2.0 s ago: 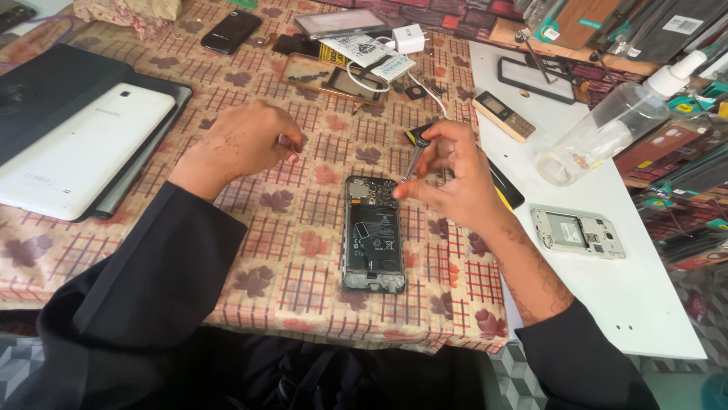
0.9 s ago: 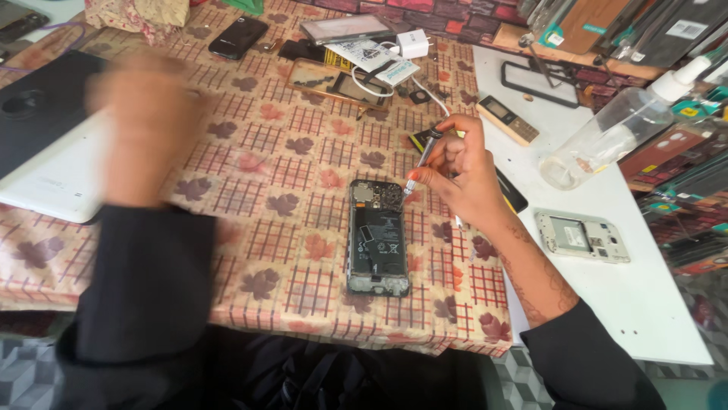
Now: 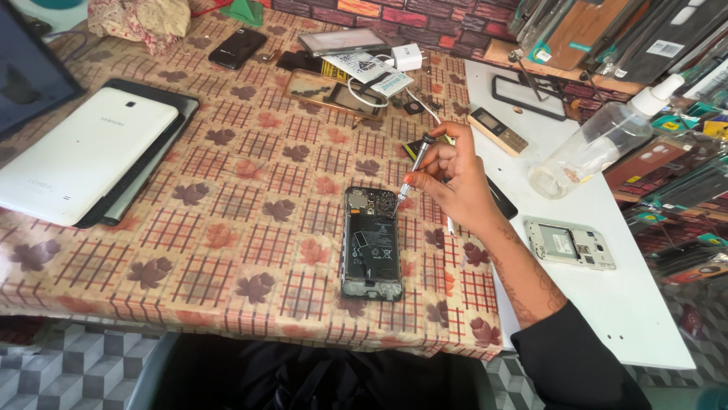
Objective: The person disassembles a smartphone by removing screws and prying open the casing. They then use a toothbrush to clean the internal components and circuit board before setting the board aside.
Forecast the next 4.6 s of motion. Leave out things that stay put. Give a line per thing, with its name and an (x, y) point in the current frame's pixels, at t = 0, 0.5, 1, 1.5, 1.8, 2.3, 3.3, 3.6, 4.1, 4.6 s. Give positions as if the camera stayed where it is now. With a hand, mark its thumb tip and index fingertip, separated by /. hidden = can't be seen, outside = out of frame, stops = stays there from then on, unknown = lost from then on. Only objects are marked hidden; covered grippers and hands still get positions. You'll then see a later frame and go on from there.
black tablet: (20, 74) (14, 69) (10, 134) (59, 184) (58, 176) (40, 167) (25, 168) (24, 163) (15, 131) hidden
left hand: (51, 116)/(34, 93) (39, 94)/(52, 77) (19, 60)/(64, 67) (78, 121)/(110, 117) (46, 119)/(46, 104) outside (50, 149)/(28, 178) (87, 178)/outside (83, 191)/outside (159, 126)/(103, 53)

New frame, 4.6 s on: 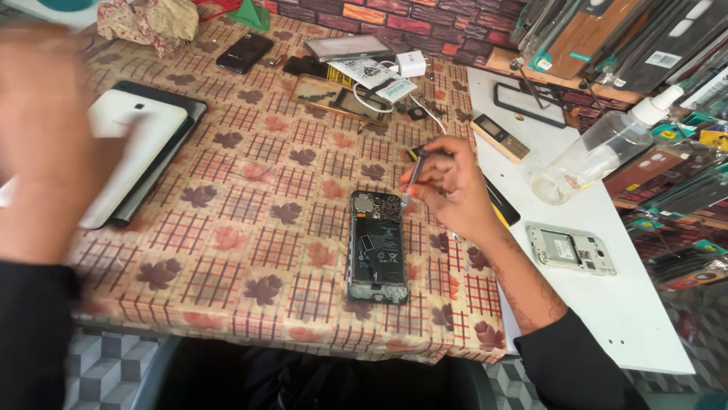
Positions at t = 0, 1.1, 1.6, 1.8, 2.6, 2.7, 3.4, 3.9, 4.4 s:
silver precision screwdriver: (413, 181) (423, 182) (415, 187) (416, 189) (411, 192) (410, 191) (396, 192) (392, 194) (414, 176)
left hand: (171, 133)/(120, 62) (323, 200)/(331, 187) (328, 206)/(338, 195) (334, 216)/(339, 206) (336, 218)/(342, 207) (336, 213)/(343, 200) (337, 217)/(338, 200) stops
right hand: (411, 188)/(426, 149) (416, 197)/(442, 160) (413, 194)/(434, 157) (407, 201)/(435, 158) (410, 201)/(429, 165) (408, 203)/(430, 166) (393, 196)/(418, 164) (386, 202)/(407, 180) (406, 179)/(431, 167)

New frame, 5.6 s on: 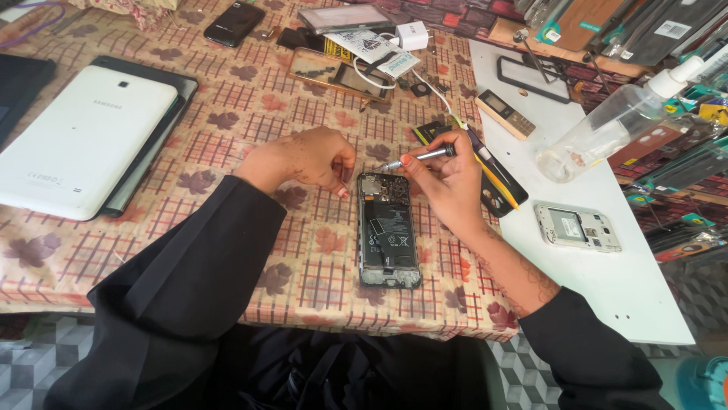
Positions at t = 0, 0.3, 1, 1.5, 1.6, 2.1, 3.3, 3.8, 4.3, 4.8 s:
left hand: (341, 198)/(342, 179) (351, 182)/(345, 171) (361, 180)/(356, 167) (364, 180)/(356, 168) (363, 179)/(356, 167) (353, 174)/(357, 168) stops
right hand: (410, 160)/(434, 149) (410, 160)/(434, 149) (406, 162)/(429, 149) (408, 159)/(431, 145) (410, 156)/(435, 140) (408, 154)/(433, 136) (402, 167)/(419, 151) (419, 150)/(434, 143) stops

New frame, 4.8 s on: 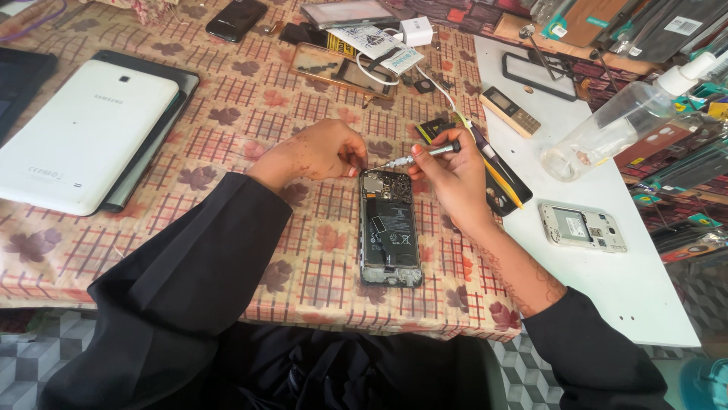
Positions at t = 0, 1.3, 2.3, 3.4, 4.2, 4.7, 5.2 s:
silver precision screwdriver: (421, 156) (422, 153) (417, 155) (373, 132) (385, 128) (389, 133) (392, 129)
left hand: (354, 176)/(361, 166) (361, 169)/(361, 162) (359, 170)/(360, 164) (357, 171)/(358, 162) (363, 201)/(357, 168) stops
right hand: (418, 149)/(435, 144) (417, 148)/(436, 141) (412, 152)/(431, 142) (366, 147)/(389, 104) (380, 146)/(410, 88) (379, 145)/(414, 98) (384, 139)/(416, 88)

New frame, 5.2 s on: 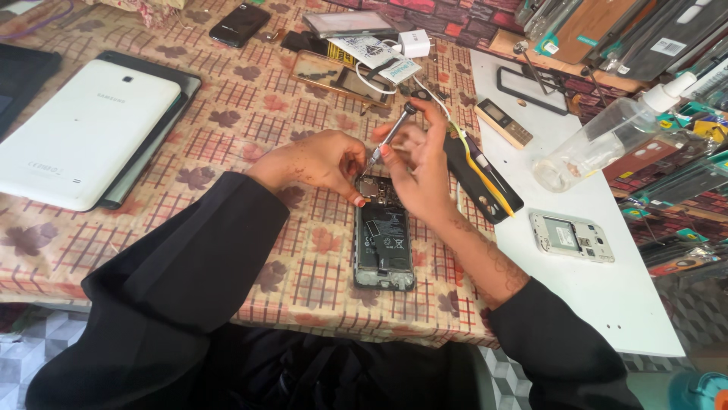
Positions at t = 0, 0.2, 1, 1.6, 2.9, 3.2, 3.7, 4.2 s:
silver precision screwdriver: (389, 137) (385, 140) (387, 140) (387, 139) (389, 139) (376, 148) (383, 139) (388, 139)
right hand: (381, 147)/(413, 98) (377, 150)/(409, 104) (378, 153)/(409, 106) (377, 153)/(411, 105) (379, 151)/(411, 112) (369, 156)/(392, 120) (375, 151)/(408, 108) (380, 149)/(414, 107)

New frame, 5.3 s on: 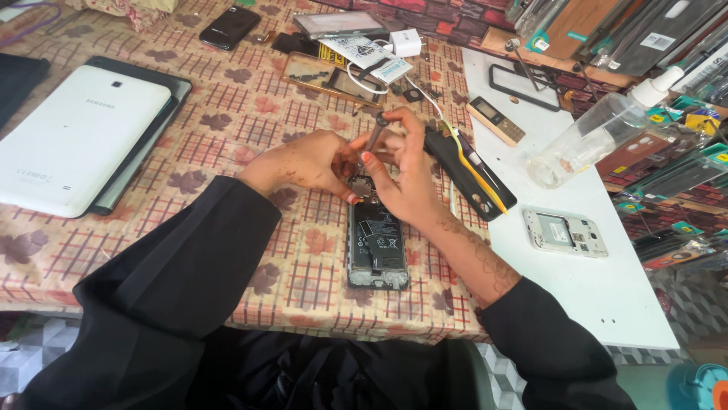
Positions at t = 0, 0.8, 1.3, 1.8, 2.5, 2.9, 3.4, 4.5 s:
silver precision screwdriver: (370, 143) (386, 133) (386, 136) (417, 136) (407, 171) stops
opened smartphone with exposed battery: (377, 231) (377, 231) (377, 231) (377, 231) (366, 217) (368, 219) (367, 217) (364, 207)
yellow toothbrush: (468, 169) (468, 169) (468, 169) (468, 169) (468, 169) (466, 155) (470, 147) (432, 155)
left hand: (350, 204)/(342, 177) (353, 206)/(350, 177) (353, 205)/(349, 178) (352, 203)/(349, 178) (349, 186)/(359, 147) (356, 215)/(373, 182) (356, 207)/(363, 184) (367, 188)/(360, 171)
right hand: (365, 156)/(387, 118) (376, 145)/(410, 100) (374, 145)/(412, 102) (402, 144)/(415, 99) (453, 133)/(461, 128) (446, 147)/(460, 137) (457, 134)/(467, 123) (406, 166)/(405, 149)

